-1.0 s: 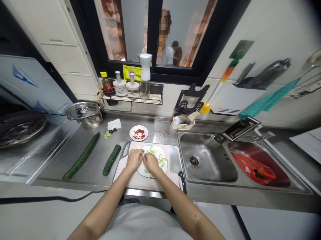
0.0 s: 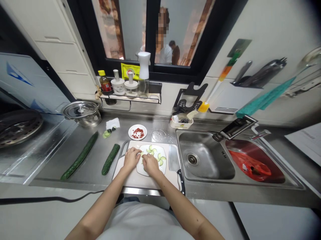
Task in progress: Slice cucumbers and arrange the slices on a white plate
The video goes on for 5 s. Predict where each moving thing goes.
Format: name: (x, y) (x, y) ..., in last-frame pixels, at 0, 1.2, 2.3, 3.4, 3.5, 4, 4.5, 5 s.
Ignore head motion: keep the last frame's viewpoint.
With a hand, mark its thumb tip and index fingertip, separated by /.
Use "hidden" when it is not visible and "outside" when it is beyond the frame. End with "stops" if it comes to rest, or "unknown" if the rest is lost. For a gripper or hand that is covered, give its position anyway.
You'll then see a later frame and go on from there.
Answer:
crescent cucumber slice: hidden hidden (131, 151) (138, 150) (140, 151) stops
left hand: (139, 154)/(142, 152) (141, 154)/(142, 152) (131, 151)/(129, 150) (138, 149)/(137, 148) (140, 149)/(139, 148) (143, 151)/(142, 149) (140, 148)/(143, 150) (143, 154)/(142, 146)
right hand: (144, 159)/(143, 158) (144, 160)/(144, 160) (159, 162)/(155, 162) (152, 155)/(150, 153) (149, 153)/(148, 150) (144, 151)/(144, 152) (145, 151)/(145, 153) (145, 153)/(145, 155)

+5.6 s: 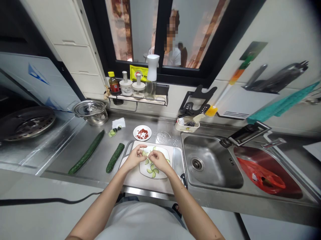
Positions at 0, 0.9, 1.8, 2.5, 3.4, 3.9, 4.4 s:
left hand: (147, 157)/(147, 147) (144, 158)/(145, 156) (144, 158)/(144, 157) (144, 158)/(145, 157) (143, 162)/(147, 161) stops

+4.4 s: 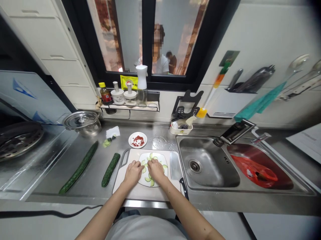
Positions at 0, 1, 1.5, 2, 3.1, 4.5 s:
small red chili piece: hidden hidden hidden (137, 139) (151, 148) (152, 157)
left hand: (141, 169)/(144, 168) (130, 143)/(131, 142) (133, 140)/(133, 141) (137, 139)/(137, 140) (151, 148)/(149, 145) (150, 157)/(151, 157)

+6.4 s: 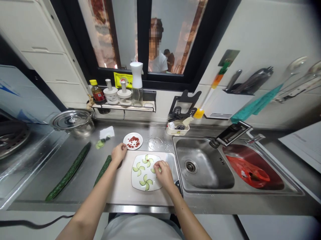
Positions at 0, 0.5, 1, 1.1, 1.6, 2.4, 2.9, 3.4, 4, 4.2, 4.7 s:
small red chili piece: hidden hidden (127, 140) (129, 142) (150, 166) (152, 169) (152, 168) (156, 168) stops
left hand: (126, 148)/(126, 147) (129, 144)/(127, 145) (128, 141)/(128, 141) (131, 142)/(130, 143) (152, 167)/(150, 164) (154, 170)/(152, 165) (149, 168)/(150, 165) (153, 168)/(154, 166) stops

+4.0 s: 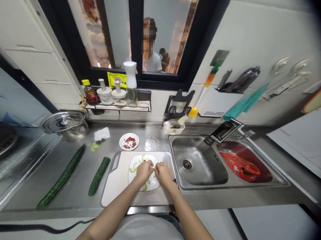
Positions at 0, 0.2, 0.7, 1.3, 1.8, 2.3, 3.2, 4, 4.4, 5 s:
small red chili piece: hidden hidden hidden hidden hidden hidden (125, 141) (139, 160) (144, 175) (137, 169)
left hand: (152, 168)/(152, 166) (152, 168)/(153, 166) (152, 167)/(153, 166) (152, 166)/(153, 165) (127, 147)/(128, 146) (122, 141)/(123, 142) (125, 139)/(125, 141) (141, 160)/(139, 159) (145, 174)/(145, 172) (136, 173)/(137, 170)
right hand: (157, 168)/(157, 169) (157, 168)/(157, 169) (157, 167)/(157, 168) (158, 165)/(158, 168) (159, 166)/(157, 170) (158, 168)/(156, 171) (160, 168)/(158, 171) (152, 168)/(149, 168) (147, 175)/(145, 178) (147, 175)/(147, 177)

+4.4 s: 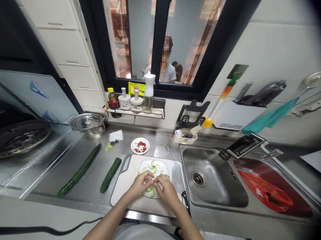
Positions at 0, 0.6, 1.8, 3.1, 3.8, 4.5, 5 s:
small red chili piece: (153, 181) (147, 174) (151, 187) hidden (151, 189) stops
left hand: (155, 180)/(154, 178) (145, 178)/(146, 175) (148, 186)/(150, 183) (148, 181)/(149, 179) (133, 147)/(133, 147) (136, 149)/(135, 148) (141, 146)/(139, 145)
right hand: (156, 182)/(154, 184) (156, 182)/(155, 185) (154, 186)/(154, 188) (156, 183)/(156, 186) (164, 181)/(161, 183) stops

